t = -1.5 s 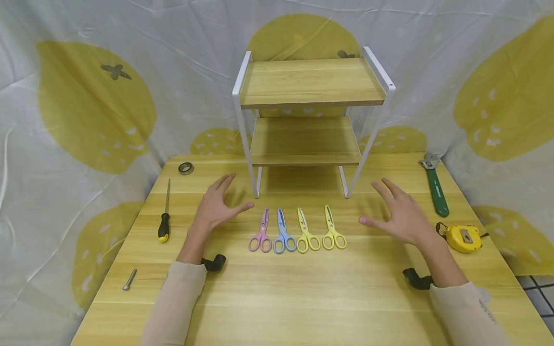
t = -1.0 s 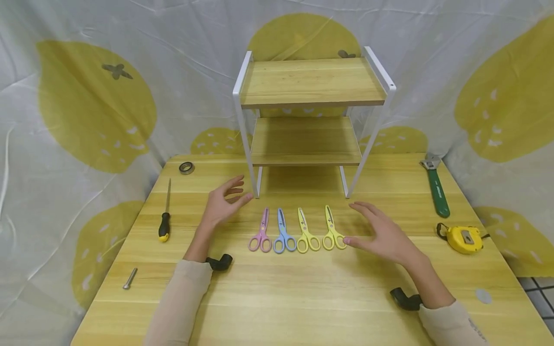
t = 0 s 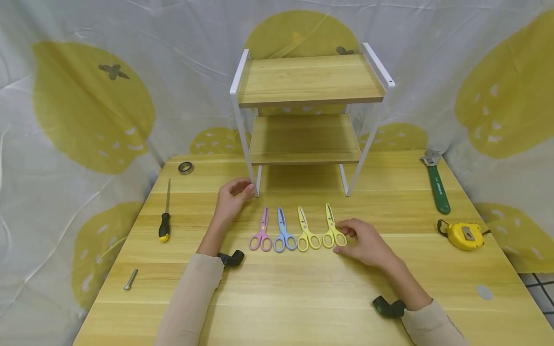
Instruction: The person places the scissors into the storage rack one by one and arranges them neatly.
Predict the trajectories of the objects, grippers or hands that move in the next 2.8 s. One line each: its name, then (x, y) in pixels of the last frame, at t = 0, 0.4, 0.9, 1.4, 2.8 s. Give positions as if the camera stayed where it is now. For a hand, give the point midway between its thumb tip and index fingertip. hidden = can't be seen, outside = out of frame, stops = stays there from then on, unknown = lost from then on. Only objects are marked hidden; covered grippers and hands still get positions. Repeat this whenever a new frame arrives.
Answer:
yellow craft scissors: (332, 228) (332, 228) (334, 224) (333, 202) (268, 70)
right hand: (330, 240) (331, 240) (332, 232) (335, 216) (263, 73)

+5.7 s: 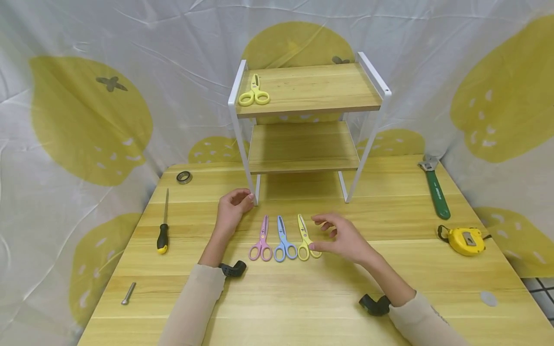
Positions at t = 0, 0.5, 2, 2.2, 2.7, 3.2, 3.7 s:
yellow craft scissors: (306, 239) (306, 239) (313, 231) (314, 223) (318, 193) (314, 142) (307, 85)
right hand: (305, 233) (305, 243) (313, 238) (314, 232) (322, 206) (319, 158) (305, 94)

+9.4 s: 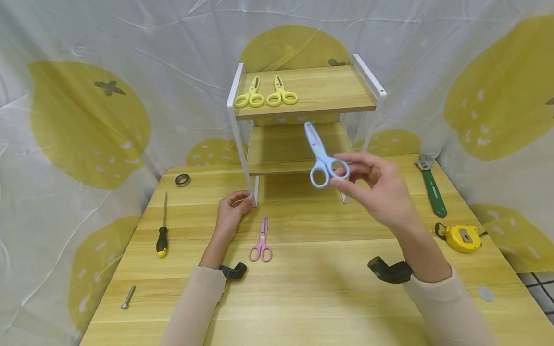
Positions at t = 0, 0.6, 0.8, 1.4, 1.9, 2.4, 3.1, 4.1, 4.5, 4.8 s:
blue craft scissors: (323, 158) (328, 77) (321, 78) (310, 89) stops
right hand: (327, 172) (329, 83) (319, 81) (308, 92) (312, 91) (325, 101) (293, 205) (262, 251) (259, 252) (264, 250)

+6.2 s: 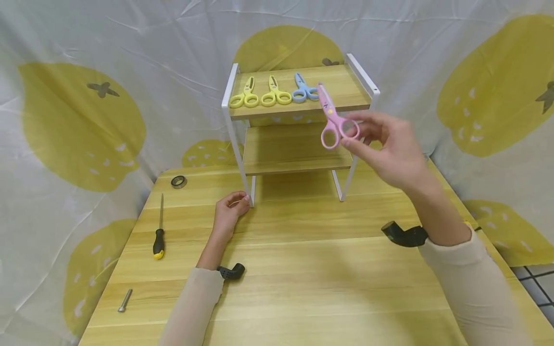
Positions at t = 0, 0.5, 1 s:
pink craft scissors: (333, 117) (345, 68) (336, 80)
right hand: (337, 132) (347, 76) (337, 79)

